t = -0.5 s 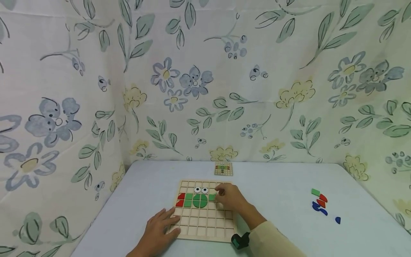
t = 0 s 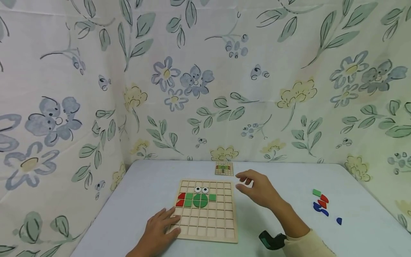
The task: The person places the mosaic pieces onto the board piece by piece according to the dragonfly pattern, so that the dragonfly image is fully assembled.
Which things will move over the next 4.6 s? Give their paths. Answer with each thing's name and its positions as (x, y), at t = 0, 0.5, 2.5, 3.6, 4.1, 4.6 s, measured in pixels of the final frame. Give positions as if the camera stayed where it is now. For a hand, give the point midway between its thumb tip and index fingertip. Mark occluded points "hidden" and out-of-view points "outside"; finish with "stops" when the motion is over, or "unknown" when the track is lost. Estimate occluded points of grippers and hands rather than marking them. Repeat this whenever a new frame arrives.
green square tile: (317, 193) hidden (316, 192) (294, 183) (260, 189) (228, 196)
right hand: (236, 183) (273, 182) (321, 197) (296, 186) (262, 192) (230, 199)

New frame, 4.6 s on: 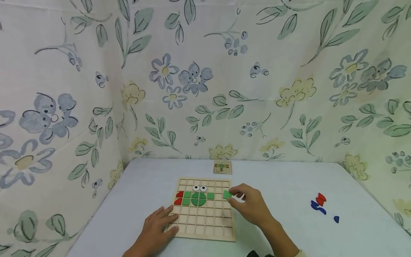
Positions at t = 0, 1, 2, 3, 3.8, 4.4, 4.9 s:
green square tile: (227, 195) (210, 201) stops
red quarter-circle tile: (322, 197) (322, 197) (322, 197) hidden (322, 197) (327, 197) (331, 197)
right hand: (228, 198) (210, 204) (227, 192) (310, 181) (325, 198) unknown

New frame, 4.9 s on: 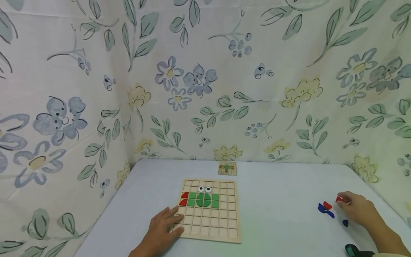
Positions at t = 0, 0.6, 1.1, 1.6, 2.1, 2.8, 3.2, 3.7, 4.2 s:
red quarter-circle tile: (339, 199) (319, 186) (286, 188) (255, 189) (237, 188) (226, 193) (223, 196) stops
right hand: (339, 201) (318, 188) (284, 191) (253, 191) (235, 191) (223, 196) (220, 198) (222, 197) (235, 189)

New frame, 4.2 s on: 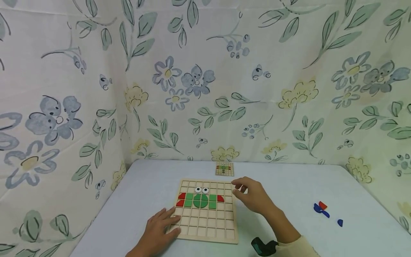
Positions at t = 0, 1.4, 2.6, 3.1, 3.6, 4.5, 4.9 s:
red quarter-circle tile: (322, 205) (322, 205) (325, 205) (328, 207) (323, 202) (310, 191) (290, 191)
right hand: (233, 189) (322, 188) (327, 209) (328, 210) unknown

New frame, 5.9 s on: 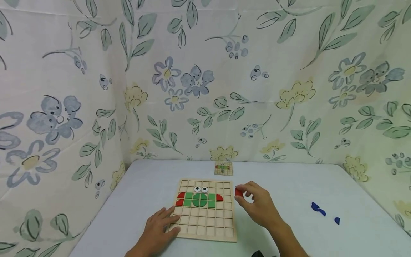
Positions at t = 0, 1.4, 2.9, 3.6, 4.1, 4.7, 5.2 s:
red quarter-circle tile: (238, 193) (219, 203) stops
right hand: (235, 194) (217, 206) (306, 186) (320, 196) (320, 205) (318, 206) (315, 206)

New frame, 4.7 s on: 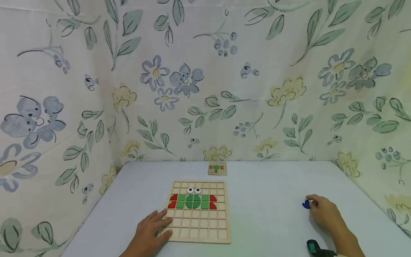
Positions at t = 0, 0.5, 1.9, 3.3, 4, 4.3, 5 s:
blue half-circle tile: (308, 203) (307, 202) (308, 202) (240, 192) (197, 202) (190, 206) (190, 211)
right hand: (311, 203) (308, 203) (309, 203) (239, 195) (194, 205) (187, 208) (185, 215)

